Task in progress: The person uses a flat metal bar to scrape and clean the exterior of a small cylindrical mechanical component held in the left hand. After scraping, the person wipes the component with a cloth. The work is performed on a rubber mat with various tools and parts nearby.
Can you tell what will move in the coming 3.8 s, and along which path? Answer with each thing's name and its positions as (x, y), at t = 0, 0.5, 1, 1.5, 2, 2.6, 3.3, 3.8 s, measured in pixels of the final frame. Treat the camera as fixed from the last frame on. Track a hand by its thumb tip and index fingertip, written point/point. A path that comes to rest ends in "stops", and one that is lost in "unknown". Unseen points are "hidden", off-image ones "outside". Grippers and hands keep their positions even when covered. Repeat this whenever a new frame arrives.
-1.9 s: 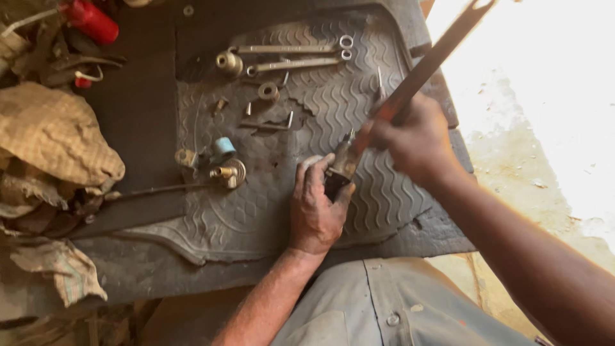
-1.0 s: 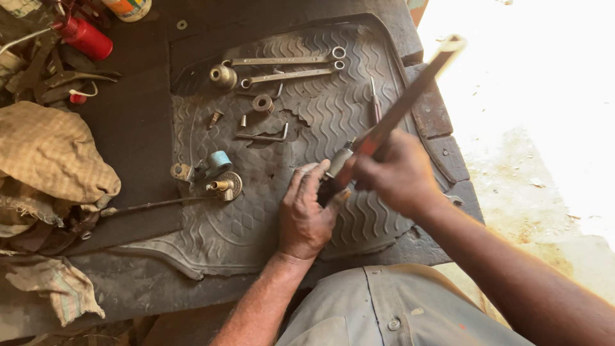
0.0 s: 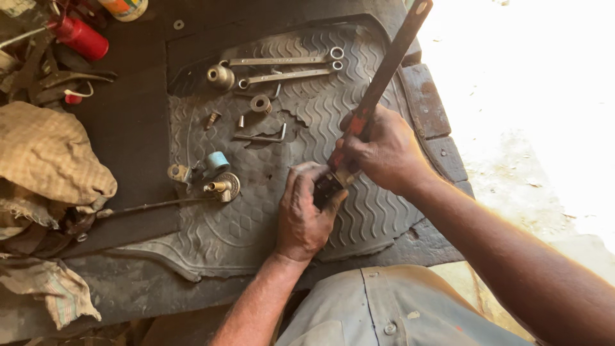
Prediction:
flat metal bar with red paint (saw blade): (379, 85) (377, 70) (449, 71) (466, 84) (416, 67) (408, 79) (402, 75) (432, 63)
cylindrical metal solenoid: (333, 180) (335, 174) (348, 160) (341, 158) (333, 161) (331, 159) (330, 152) (336, 149)
left hand: (345, 192)/(325, 168) (349, 187)/(328, 164) (363, 182)/(323, 154) (353, 186)/(320, 152) (353, 176)/(318, 146) (351, 178)/(318, 148) (345, 169)/(317, 141) (346, 166)/(319, 139)
right hand: (346, 137)/(347, 128) (348, 135)/(351, 131) (389, 132)/(392, 123) (387, 134)/(392, 125) (356, 130)/(358, 118) (358, 136)/(357, 124) (362, 131)/(355, 119) (372, 112)/(371, 100)

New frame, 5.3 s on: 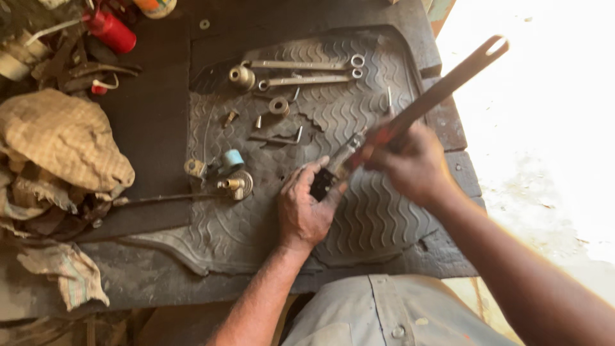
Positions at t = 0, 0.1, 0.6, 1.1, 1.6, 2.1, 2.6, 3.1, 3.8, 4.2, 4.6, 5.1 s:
flat metal bar with red paint (saw blade): (428, 102) (416, 98) (397, 92) (392, 81) (385, 84) (418, 110) (431, 104) (425, 95) (418, 123) (446, 86) (407, 76) (437, 115)
cylindrical metal solenoid: (335, 169) (334, 171) (334, 181) (336, 182) (340, 182) (337, 179) (341, 171) (342, 162) (344, 156) (341, 157) (342, 160) (344, 153)
left hand: (344, 184)/(324, 158) (343, 184)/(325, 158) (353, 193)/(316, 145) (352, 195)/(318, 144) (356, 195)/(320, 144) (358, 194)/(320, 149) (353, 186)/(329, 157) (342, 174)/(329, 154) (329, 165)/(325, 151) (328, 164)/(325, 151) (330, 165)/(326, 151) (325, 159)/(321, 147)
right hand: (363, 156)/(365, 145) (360, 150)/(362, 138) (360, 147)/(355, 142) (357, 147)/(352, 142) (354, 149)/(351, 144) (363, 169)/(362, 161) (371, 164)/(369, 158) (363, 149)/(363, 136) (364, 161)/(363, 153) (372, 134)/(370, 130) (354, 139)/(354, 136) (373, 153)/(369, 152)

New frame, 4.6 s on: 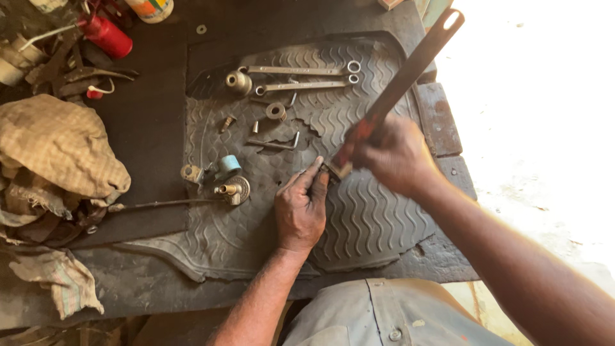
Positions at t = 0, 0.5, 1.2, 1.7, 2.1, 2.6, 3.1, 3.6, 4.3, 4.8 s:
flat metal bar with red paint (saw blade): (398, 88) (426, 126) (450, 124) (455, 118) (456, 109) (452, 102) (453, 111) (515, 120) (464, 153) (479, 111)
cylindrical metal solenoid: (336, 167) (338, 161) (335, 162) (345, 166) (344, 165) (346, 164) (359, 176) (374, 181) (349, 192) (355, 187)
left hand: (324, 173)/(321, 159) (319, 167)/(316, 155) (343, 178)/(318, 152) (346, 181)/(330, 153) (345, 180)/(332, 152) (345, 181)/(335, 153) (356, 194)/(349, 165) (386, 196)/(360, 163) (359, 202)/(342, 178) (366, 197)/(348, 172)
right hand: (347, 148)/(347, 145) (366, 162)/(362, 160) (374, 149)/(367, 153) (387, 148)/(381, 150) (387, 136)/(379, 143) (376, 129)/(373, 132) (388, 156)/(383, 161) (431, 165)/(425, 164) (385, 167)/(382, 161) (395, 148)/(389, 146)

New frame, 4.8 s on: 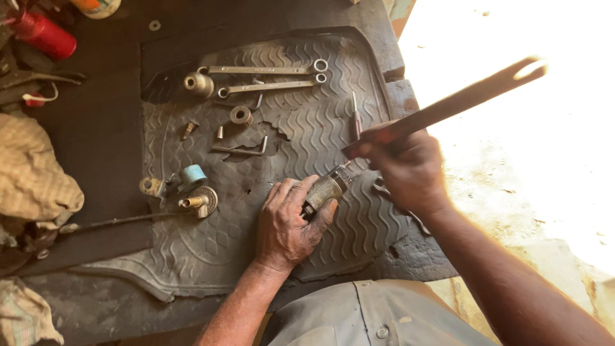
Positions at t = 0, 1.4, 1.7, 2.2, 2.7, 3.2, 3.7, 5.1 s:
flat metal bar with red paint (saw blade): (444, 109) (458, 114) (479, 122) (438, 103) (457, 86) (459, 125) (440, 108) (476, 103)
left hand: (336, 202)/(317, 177) (340, 201)/(321, 173) (337, 198)/(319, 172) (336, 195)/(318, 173) (337, 195)/(318, 169) (332, 188)/(314, 168) (335, 190)/(316, 169) (320, 178)/(310, 169)
right hand: (362, 149)/(356, 147) (368, 152)/(363, 154) (379, 147)/(376, 144) (371, 150)/(366, 153) (377, 135)/(373, 136) (375, 167)/(369, 170) (371, 163)/(368, 166) (378, 149)/(375, 148)

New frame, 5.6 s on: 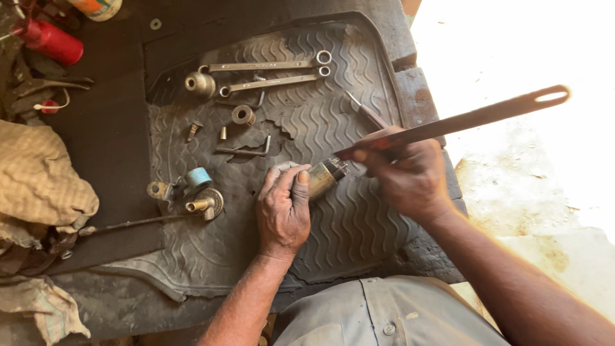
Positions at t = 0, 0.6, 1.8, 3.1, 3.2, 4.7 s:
flat metal bar with red paint (saw blade): (452, 124) (459, 98) (437, 123) (459, 127) (464, 118) (455, 127)
left hand: (303, 173)/(305, 165) (302, 173)/(306, 165) (302, 170)/(306, 163) (300, 171)/(304, 163) (301, 172)/(305, 164) (327, 184)/(309, 166)
right hand: (361, 154)/(359, 151) (365, 135)/(357, 138) (352, 154)/(350, 149) (356, 136)/(356, 137) (365, 138)/(361, 144) (371, 150)/(365, 152)

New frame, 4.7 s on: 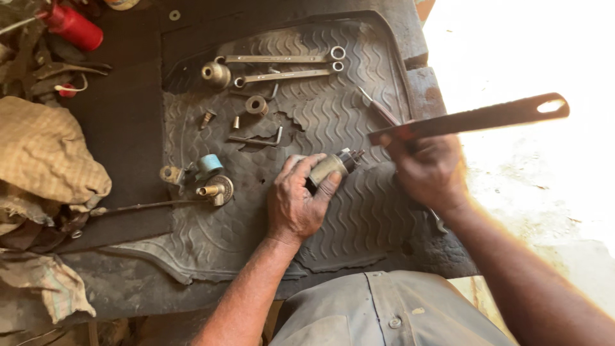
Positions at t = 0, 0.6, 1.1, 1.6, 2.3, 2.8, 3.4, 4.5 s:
flat metal bar with red paint (saw blade): (468, 121) (455, 124) (481, 128) (460, 110) (468, 99) (385, 181) (371, 165) (354, 184)
cylindrical metal solenoid: (328, 171) (329, 161) (329, 157) (330, 155) (334, 165) (332, 187) (334, 190) (332, 192)
left hand: (338, 173)/(321, 156) (335, 156)/(324, 154) (323, 136)/(312, 146) (325, 136)/(315, 154) (358, 172)/(317, 158) (348, 195)/(320, 181) (348, 199)/(326, 173) (345, 203)/(327, 178)
right hand: (383, 142)/(377, 144) (377, 144)/(373, 148) (383, 143)/(376, 145) (379, 134)/(375, 140) (416, 163)/(410, 174) (410, 186)/(405, 176) (388, 197)/(386, 166) (374, 211)/(365, 183)

